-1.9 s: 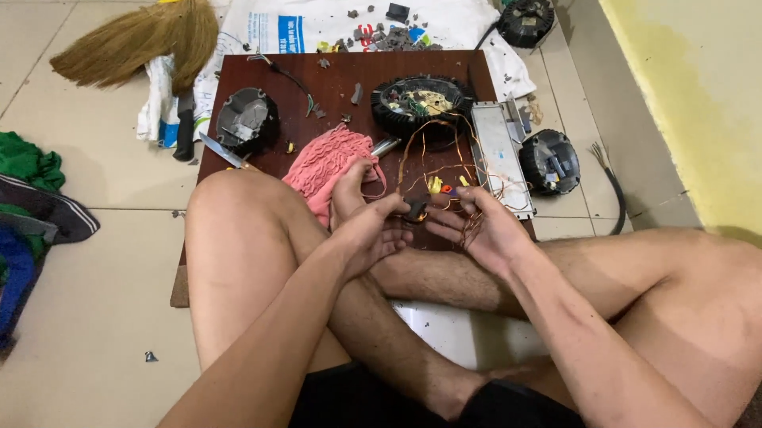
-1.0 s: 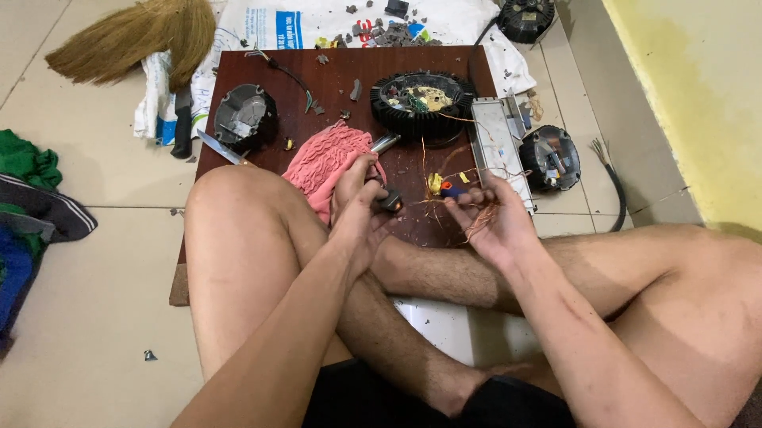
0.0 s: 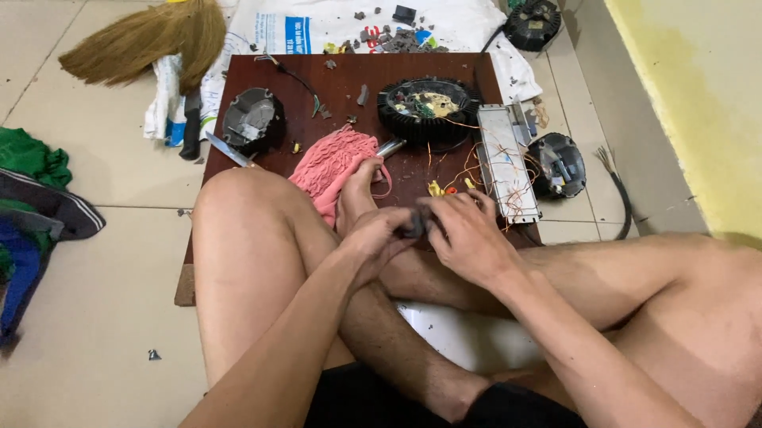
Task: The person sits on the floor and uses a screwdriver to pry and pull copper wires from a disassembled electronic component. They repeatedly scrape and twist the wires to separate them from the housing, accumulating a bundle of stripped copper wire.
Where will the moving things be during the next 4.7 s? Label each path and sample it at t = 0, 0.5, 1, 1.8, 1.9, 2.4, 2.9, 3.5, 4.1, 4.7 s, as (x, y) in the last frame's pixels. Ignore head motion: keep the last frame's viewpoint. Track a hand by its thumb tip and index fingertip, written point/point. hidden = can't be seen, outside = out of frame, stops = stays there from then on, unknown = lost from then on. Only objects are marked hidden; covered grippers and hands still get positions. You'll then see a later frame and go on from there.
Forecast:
small black transformer coil: (413, 224) (419, 227) (392, 199) (425, 226) (393, 197) (389, 195) (422, 219) (422, 233) (425, 228) (390, 206)
left hand: (420, 226)/(414, 204) (433, 229)/(419, 229) (382, 179)/(383, 186) (420, 239)/(376, 154) (402, 200)/(372, 161) (388, 188)/(376, 166) (421, 212)/(411, 202) (418, 240)/(412, 203) (420, 235)/(409, 210) (394, 197)/(383, 161)
right hand: (435, 226)/(424, 207) (446, 218)/(453, 226) (448, 210)/(457, 224) (497, 193)/(502, 213) (502, 193)/(505, 212) (512, 190)/(517, 181) (431, 228)/(428, 211) (450, 204)/(445, 203) (489, 193)/(484, 170) (445, 222)/(449, 232)

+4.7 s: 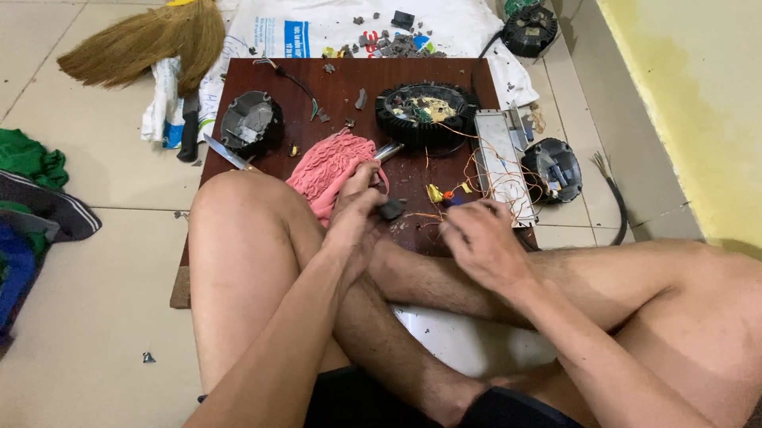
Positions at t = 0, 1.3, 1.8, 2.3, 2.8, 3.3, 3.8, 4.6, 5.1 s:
small black transformer coil: (391, 209) (407, 225) (401, 199) (395, 207) (398, 206) (412, 225) (404, 212) (428, 226) (384, 195)
tangled copper wire: (488, 188) (481, 186) (486, 188) (476, 198) (477, 200) (472, 194) (488, 185) (474, 193) (484, 185)
left hand: (394, 201)/(384, 164) (413, 204)/(407, 201) (398, 194)/(391, 178) (397, 209)/(384, 166) (394, 203)/(378, 161) (404, 229)/(372, 165) (409, 215)/(395, 194) (419, 232)/(365, 162) (395, 196)/(374, 164)
right hand: (445, 227)/(448, 236) (454, 215)/(459, 163) (445, 202)/(444, 206) (469, 190)/(469, 195) (510, 163)/(509, 176) (489, 201)/(488, 165) (434, 220)/(434, 217) (465, 188)/(457, 184) (464, 209)/(457, 210)

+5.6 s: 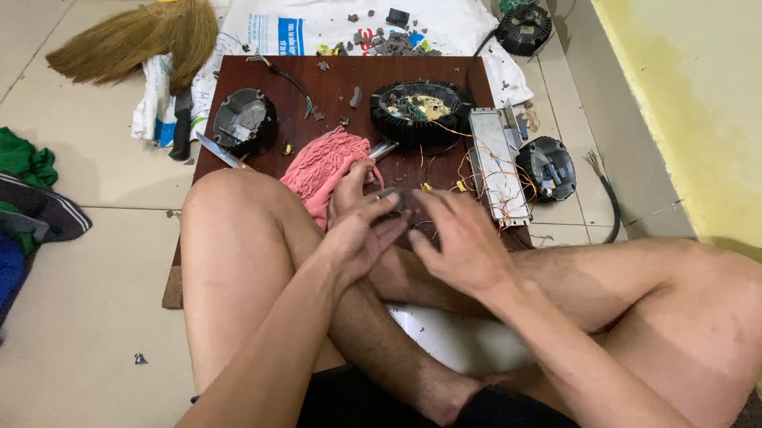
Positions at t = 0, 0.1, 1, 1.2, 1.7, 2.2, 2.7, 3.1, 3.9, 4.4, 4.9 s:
small black transformer coil: (394, 202) (403, 206) (385, 209) (381, 208) (384, 198) (408, 220) (403, 225) (391, 212) (400, 206) (403, 210) (385, 193)
left hand: (393, 193)/(382, 169) (402, 196)/(396, 185) (386, 191)/(368, 172) (378, 188)/(371, 186) (383, 192)/(370, 179) (402, 202)/(391, 187) (400, 219)/(395, 217) (392, 212)/(388, 208) (392, 202)/(393, 207) (395, 197)/(396, 208) (377, 180)/(379, 182)
right hand: (421, 228)/(422, 197) (407, 223)/(414, 201) (431, 223)/(426, 219) (424, 229)/(419, 226) (448, 222)/(450, 223) (419, 236)/(417, 211) (430, 237)/(428, 233) (447, 226)/(442, 227) (411, 223)/(414, 216) (429, 212)/(418, 208) (446, 209)/(440, 204)

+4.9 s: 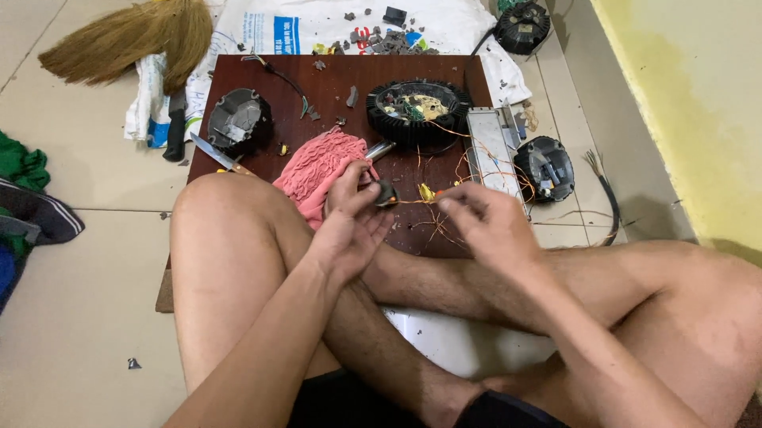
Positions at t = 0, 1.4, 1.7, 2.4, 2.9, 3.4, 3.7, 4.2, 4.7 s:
small black transformer coil: (385, 194) (418, 216) (427, 206) (406, 202) (370, 185) (399, 206) (393, 206) (387, 198) (382, 200)
tangled copper wire: (479, 185) (476, 197) (479, 197) (480, 201) (481, 202) (461, 189) (479, 187) stops
left hand: (376, 181)/(378, 182) (428, 238)/(424, 203) (441, 229)/(439, 191) (431, 212)/(404, 196) (364, 166)/(366, 172) (396, 215)/(369, 174) (391, 199)/(365, 160) (385, 191)/(365, 161) (380, 190)/(363, 165)
right hand: (447, 210)/(440, 205) (502, 166)/(496, 166) (507, 125)/(497, 126) (555, 171)/(554, 175) (543, 186)/(535, 189) (454, 211)/(456, 172) (416, 205)/(413, 214) (409, 221)/(405, 229) (434, 219)/(439, 236)

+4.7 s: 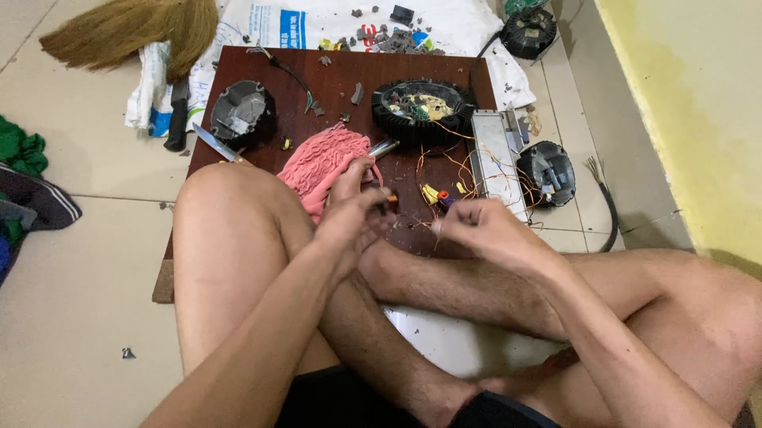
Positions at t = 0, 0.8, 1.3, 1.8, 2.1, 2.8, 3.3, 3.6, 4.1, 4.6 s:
small black transformer coil: (391, 200) (403, 198) (398, 201) (412, 230) (385, 187) (393, 192) (396, 200) (401, 221) (408, 229) (413, 220)
tangled copper wire: (486, 188) (487, 183) (489, 189) (480, 189) (487, 193) (484, 188) (487, 192) (478, 189) (469, 198) (474, 193)
left hand: (390, 189)/(373, 164) (401, 198)/(386, 181) (399, 186)/(383, 170) (411, 221)/(380, 155) (382, 174)/(374, 161) (389, 184)/(377, 161) (389, 180)/(386, 177) (402, 211)/(379, 159) (411, 223)/(385, 171) (400, 200)/(401, 189)
right hand: (442, 221)/(446, 238) (446, 211)/(439, 190) (416, 212)/(417, 232) (446, 191)/(440, 206) (448, 230)/(444, 240) (468, 231)/(463, 216) (428, 213)/(425, 223) (438, 199)/(434, 219) (498, 154)/(486, 176) (476, 214)/(468, 191)

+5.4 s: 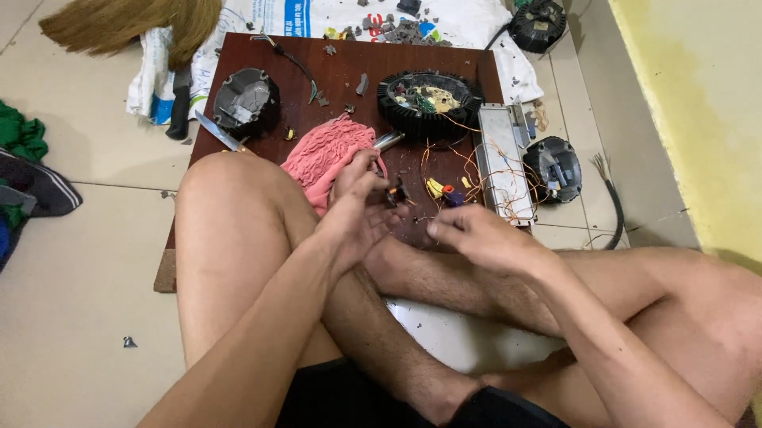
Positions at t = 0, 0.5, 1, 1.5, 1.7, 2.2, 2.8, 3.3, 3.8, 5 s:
small black transformer coil: (394, 193) (404, 207) (389, 191) (426, 233) (426, 234) (401, 204) (401, 196) (392, 203) (400, 211) hidden
tangled copper wire: (486, 188) (488, 192) (483, 194) (476, 199) (491, 190) (490, 189) (484, 194) (476, 201) (484, 204) (575, 150)
left hand: (389, 176)/(384, 175) (396, 182)/(401, 191) (381, 177)/(375, 164) (417, 234)/(392, 174) (420, 240)/(416, 216) (397, 195)/(388, 182) (389, 180)/(384, 169) (389, 194)/(379, 159) (397, 210)/(384, 178) (457, 159)/(479, 210)
right hand: (435, 229)/(436, 231) (438, 236)/(441, 230) (455, 238)/(441, 243) (472, 194)/(459, 173) (439, 211)/(431, 209) (441, 231)/(440, 222) (468, 230)/(468, 237) (505, 174)/(494, 182) (529, 194)/(534, 195) (591, 118)/(590, 122)

